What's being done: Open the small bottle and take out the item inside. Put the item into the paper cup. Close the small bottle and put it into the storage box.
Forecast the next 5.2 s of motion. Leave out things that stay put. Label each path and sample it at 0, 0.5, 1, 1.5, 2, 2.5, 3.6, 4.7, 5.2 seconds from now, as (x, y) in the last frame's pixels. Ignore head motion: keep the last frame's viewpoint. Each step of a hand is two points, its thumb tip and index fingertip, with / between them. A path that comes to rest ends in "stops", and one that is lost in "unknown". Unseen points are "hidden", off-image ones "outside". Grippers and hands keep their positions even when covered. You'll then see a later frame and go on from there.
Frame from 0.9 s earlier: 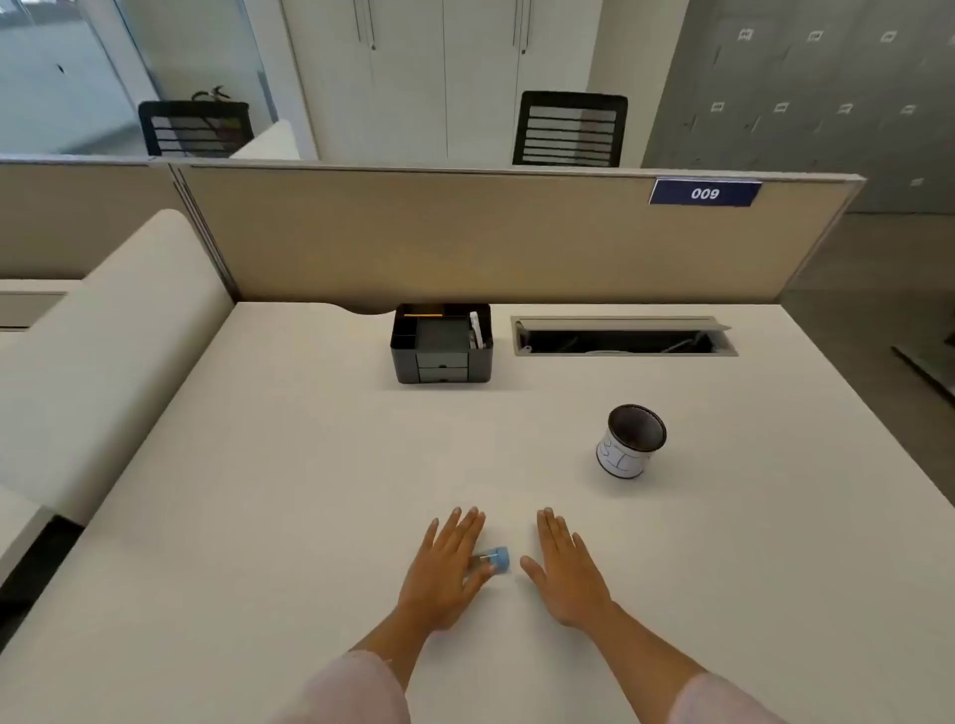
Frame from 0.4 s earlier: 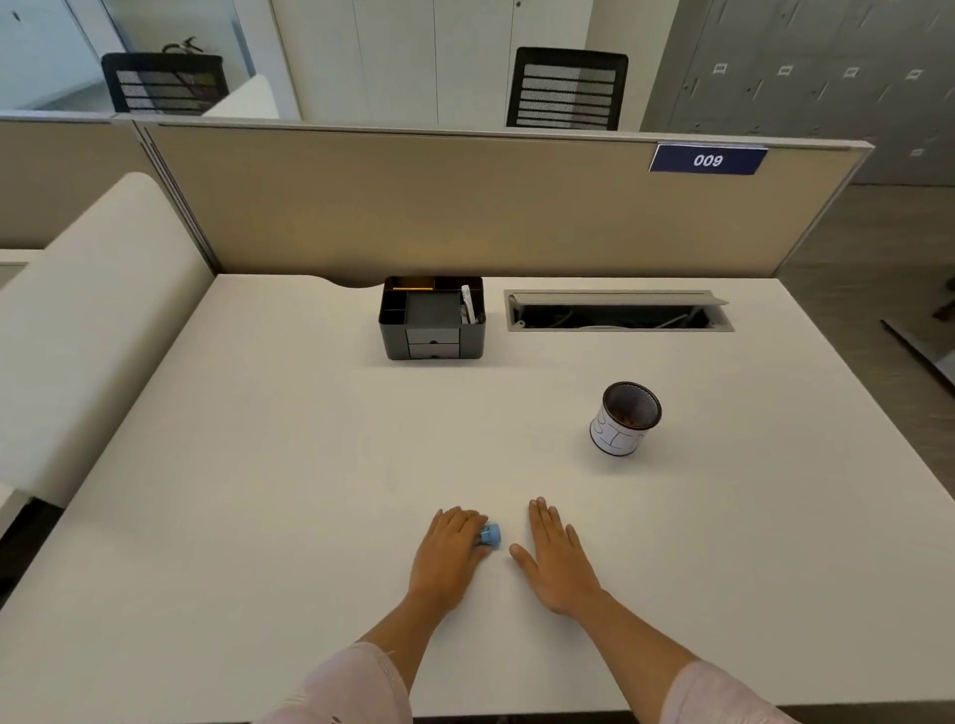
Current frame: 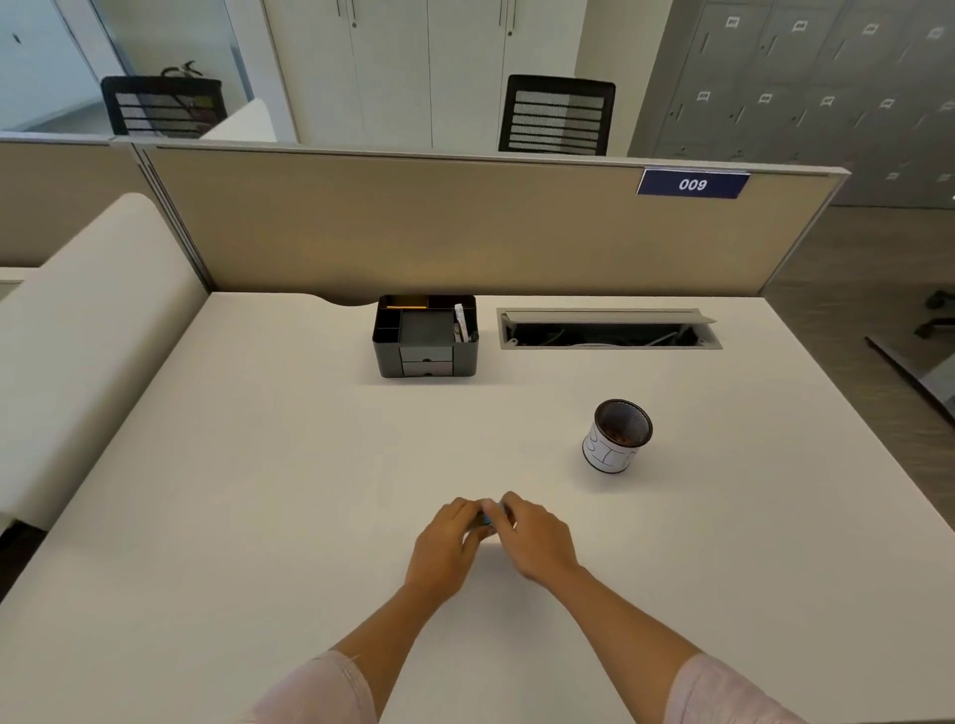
small clear bottle: (479, 519) (481, 491) (453, 492) (430, 502) (438, 496) (472, 470) (650, 419) (648, 414) (544, 464)
blue bottle cap: (489, 517) (496, 497) (503, 477) (482, 533) (492, 538) stops
left hand: (485, 521)/(492, 507) (465, 459)/(494, 509) (436, 455)/(452, 505) (414, 483)/(432, 517) (421, 477)/(447, 504) (435, 450)/(462, 454) (604, 487)/(611, 426) (609, 480)/(608, 404) (508, 514)/(497, 471)
right hand: (489, 498)/(504, 526) (493, 464)/(493, 497) (509, 452)/(520, 496) (470, 541)/(478, 528) (472, 547)/(483, 523) (462, 491)/(465, 473) (652, 429)/(658, 417) (668, 419)/(660, 406) (565, 468)/(556, 458)

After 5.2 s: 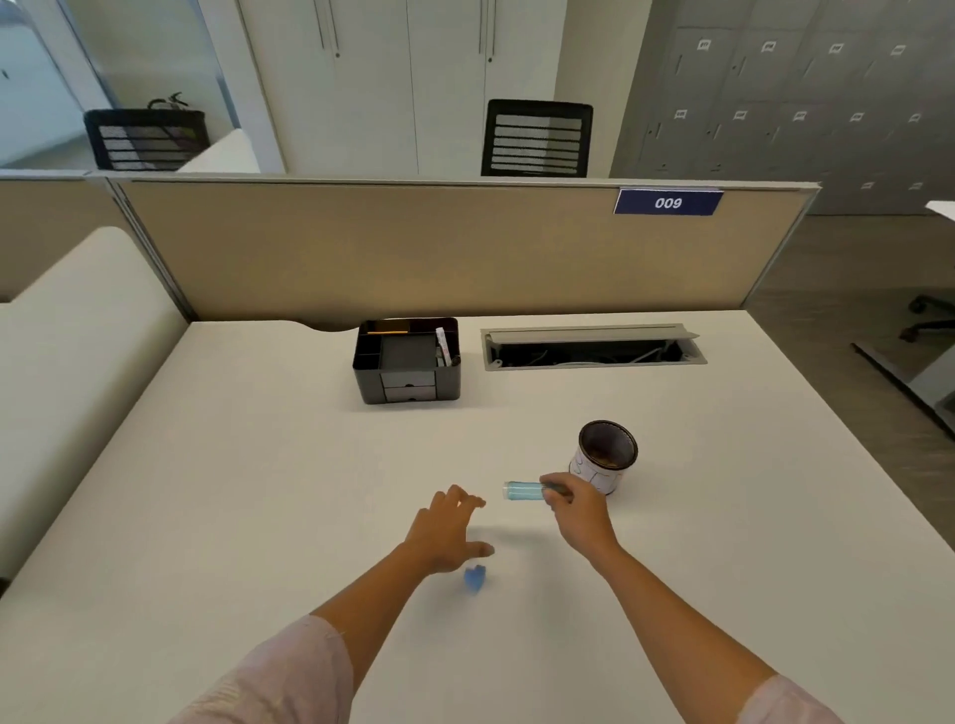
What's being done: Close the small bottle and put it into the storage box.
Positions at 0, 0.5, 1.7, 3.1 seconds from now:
small clear bottle: (528, 491) (522, 529) (484, 478) (444, 369)
blue bottle cap: (475, 576) (473, 562) (457, 481) (420, 372)
left hand: (493, 545)/(481, 499) (481, 572)/(479, 554) (456, 462)/(458, 482) (405, 493)/(384, 453)
right hand: (549, 494)/(540, 484) (544, 534)/(537, 524) (509, 480)/(493, 463) (452, 364)/(456, 351)

